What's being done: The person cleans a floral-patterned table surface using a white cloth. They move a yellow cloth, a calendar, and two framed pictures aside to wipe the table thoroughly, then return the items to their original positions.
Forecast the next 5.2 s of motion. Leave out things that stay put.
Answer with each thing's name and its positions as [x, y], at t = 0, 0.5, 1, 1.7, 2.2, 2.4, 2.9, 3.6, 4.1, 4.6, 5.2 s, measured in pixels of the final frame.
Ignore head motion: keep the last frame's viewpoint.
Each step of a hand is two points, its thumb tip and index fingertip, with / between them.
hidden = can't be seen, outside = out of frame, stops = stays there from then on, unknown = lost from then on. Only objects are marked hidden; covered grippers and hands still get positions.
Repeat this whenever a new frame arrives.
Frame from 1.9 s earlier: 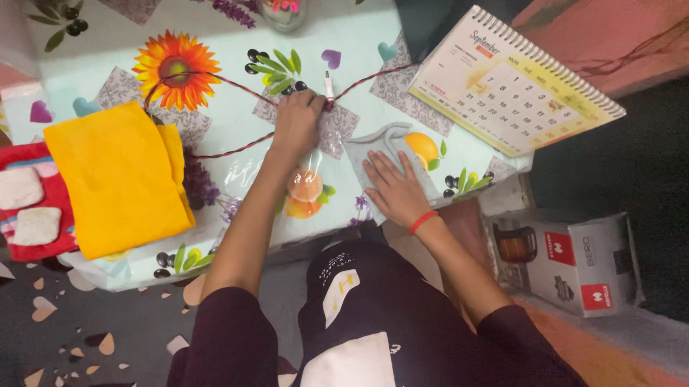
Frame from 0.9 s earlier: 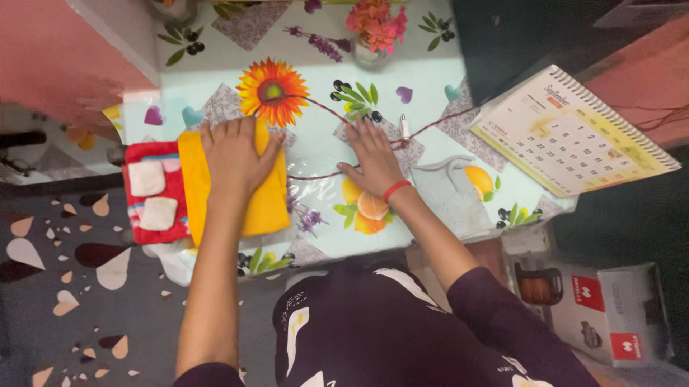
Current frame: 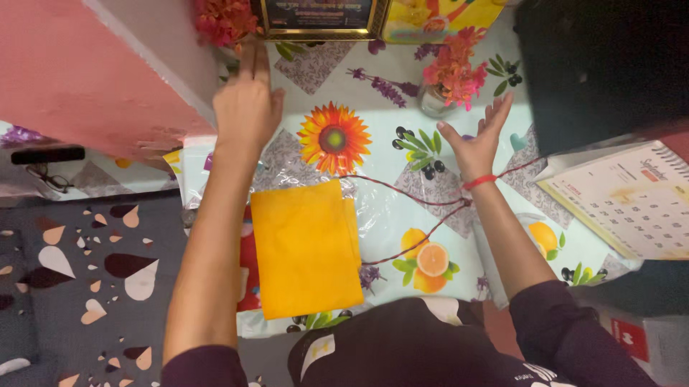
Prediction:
glass jar of pink flowers: [227, 26] [233, 32] [401, 197] [420, 248] [413, 248] stops
glass jar of orange-pink flowers: [451, 75] [456, 86] [487, 212] [480, 279] [470, 278] stops
dark picture in gold frame: [321, 17] [321, 17] [321, 17] [321, 17] [321, 17] outside [322, 14] [194, 110] [176, 98] [300, 99] [300, 99]
yellow framed portrait: [441, 18] [441, 18] [441, 18] [441, 18] [441, 18] outside outside [456, 65] [258, 134] [181, 137] [182, 130]
left hand: [279, 95]/[257, 47] [250, 62]/[249, 40] [389, 246]/[395, 234] [414, 309]/[420, 295] outside outside [354, 9]/outside [220, 111]/[214, 72] [156, 66]/[151, 49] outside [114, 144]/[75, 114]
right hand: [440, 127]/[509, 94] [427, 115]/[470, 88] [455, 246]/[492, 202] [476, 330]/[526, 257] outside outside outside [519, 58]/[564, 16] [272, 125]/[263, 77] [141, 130]/[103, 79] [442, 177]/[443, 150]

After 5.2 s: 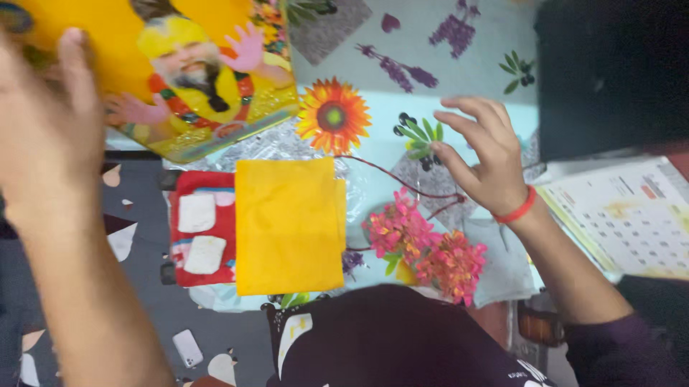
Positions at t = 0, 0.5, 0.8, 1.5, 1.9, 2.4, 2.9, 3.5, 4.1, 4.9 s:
light grey wiping cloth: [503, 263] [497, 249] [494, 248] [482, 138] [479, 143] [488, 106] [491, 113] [484, 58] [406, 59] [428, 56]
yellow framed portrait: [162, 70] [245, 96] stops
left hand: [75, 68]/[30, 26] [415, 152]/[426, 129] [405, 153]/[413, 139] [407, 162]/[408, 120] [424, 151]/[417, 103] stops
right hand: [432, 148]/[437, 118] [487, 238]/[490, 223] [484, 250]/[483, 238] [470, 131]/[470, 121] [458, 135]/[473, 112] [475, 95]/[497, 77] [476, 100]/[500, 81] [474, 43]/[501, 27] [385, 53]/[395, 25] [406, 53]/[427, 27]

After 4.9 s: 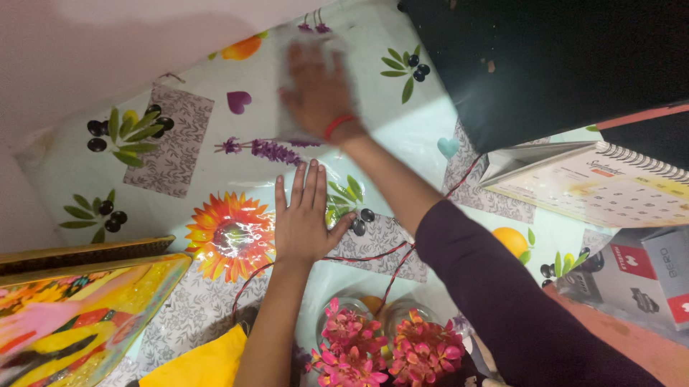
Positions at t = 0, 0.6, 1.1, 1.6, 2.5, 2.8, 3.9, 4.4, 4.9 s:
light grey wiping cloth: [314, 81] [372, 55] [293, 107] [390, 72] [305, 160] [343, 147] [439, 151] [354, 188] [374, 167]
left hand: [354, 213]/[317, 166] [352, 214]/[316, 166] [352, 214]/[315, 168] [355, 215]/[318, 167] [275, 266]/[268, 233] [277, 268]/[270, 233] [299, 270]/[273, 233] [300, 263]/[272, 234] [310, 267]/[280, 235]
right hand: [285, 94]/[294, 50] [344, 52]/[354, 9] [265, 114]/[263, 71] [360, 68]/[376, 26] [288, 176]/[288, 131] [320, 162]/[323, 120] [422, 145]/[443, 109] [334, 204]/[339, 160] [349, 185]/[354, 140]

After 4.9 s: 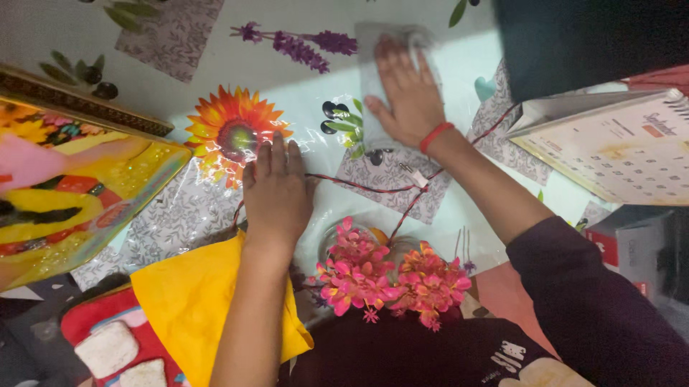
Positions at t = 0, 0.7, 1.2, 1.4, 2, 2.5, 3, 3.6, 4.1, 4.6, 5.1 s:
light grey wiping cloth: [398, 84] [322, 107] [323, 32] [372, 92] [281, 89] [413, 106] [318, 45] [417, 53] [350, 88] [295, 12] [449, 132]
red and black twisted wire: [418, 187] [418, 187] [418, 187] [418, 187] [418, 187] [418, 187] [418, 187] [418, 187] [418, 187] [418, 187] [435, 198]
right hand: [368, 100]/[381, 50] [308, 136]/[292, 85] [298, 47]/outside [357, 119]/[346, 67] [268, 127]/[244, 69] [385, 125]/[388, 72] [287, 66]/[290, 6] [385, 64]/[399, 11] [328, 113]/[326, 59] [268, 37]/outside [416, 149]/[435, 100]

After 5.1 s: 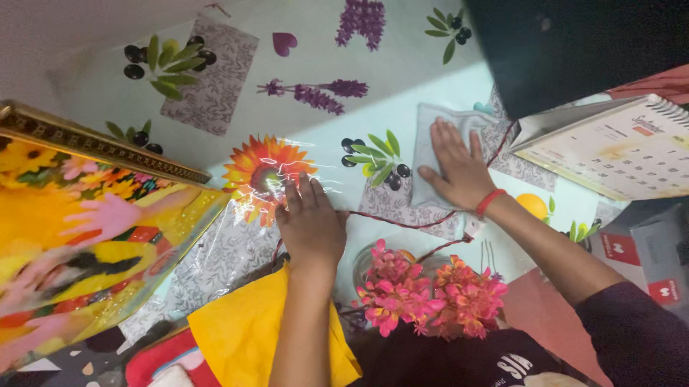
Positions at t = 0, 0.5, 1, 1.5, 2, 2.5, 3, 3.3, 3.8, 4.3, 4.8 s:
light grey wiping cloth: [452, 154] [458, 69] [404, 8] [283, 41] [163, 77] [125, 87] [343, 37] [343, 42] [129, 102] [219, 94] [425, 79]
red and black twisted wire: [447, 217] [401, 166] stops
left hand: [344, 213]/[309, 180] [348, 215]/[312, 181] [341, 214]/[329, 201] [346, 211]/[327, 207] [343, 208]/[323, 200] [339, 208]/[321, 197] [346, 211]/[324, 200] [348, 210]/[324, 200] [346, 221]/[320, 193] [349, 221]/[323, 194] [353, 221]/[328, 180]
right hand: [422, 172]/[435, 126] [436, 63]/[466, 30] outside [254, 57]/[262, 8] [142, 109]/[128, 56] [113, 123]/[91, 72] [321, 55]/[324, 8] [319, 61]/[324, 16] [128, 136]/[98, 93] [210, 124]/[193, 78] [408, 87]/[420, 46]

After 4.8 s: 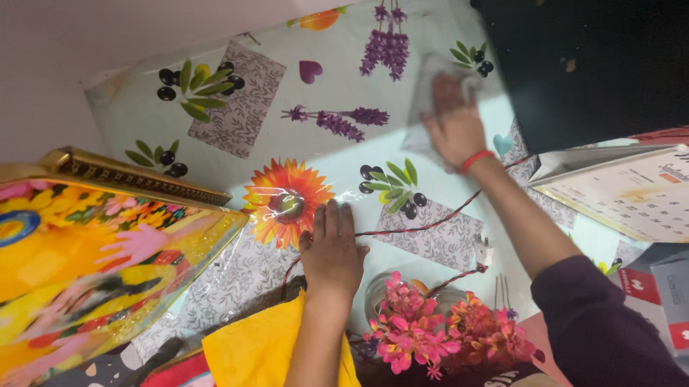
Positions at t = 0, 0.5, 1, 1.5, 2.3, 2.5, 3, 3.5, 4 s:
light grey wiping cloth: [441, 110] [428, 40] [241, 91] [136, 122] [436, 101] [398, 103] [192, 143] [233, 132] [443, 140]
left hand: [366, 248]/[342, 206] [366, 246]/[344, 206] [367, 246]/[343, 204] [357, 251]/[353, 220] [371, 248]/[348, 208] [372, 249]/[348, 209] [370, 247]/[344, 206] [371, 248]/[347, 208] [371, 248]/[349, 209]
right hand: [424, 116]/[437, 78] [405, 31]/outside [227, 115]/[217, 68] [125, 153]/[107, 108] [412, 105]/[427, 68] [379, 121]/[388, 74] [202, 169]/[167, 143] [235, 162]/[212, 123] [423, 151]/[433, 115]

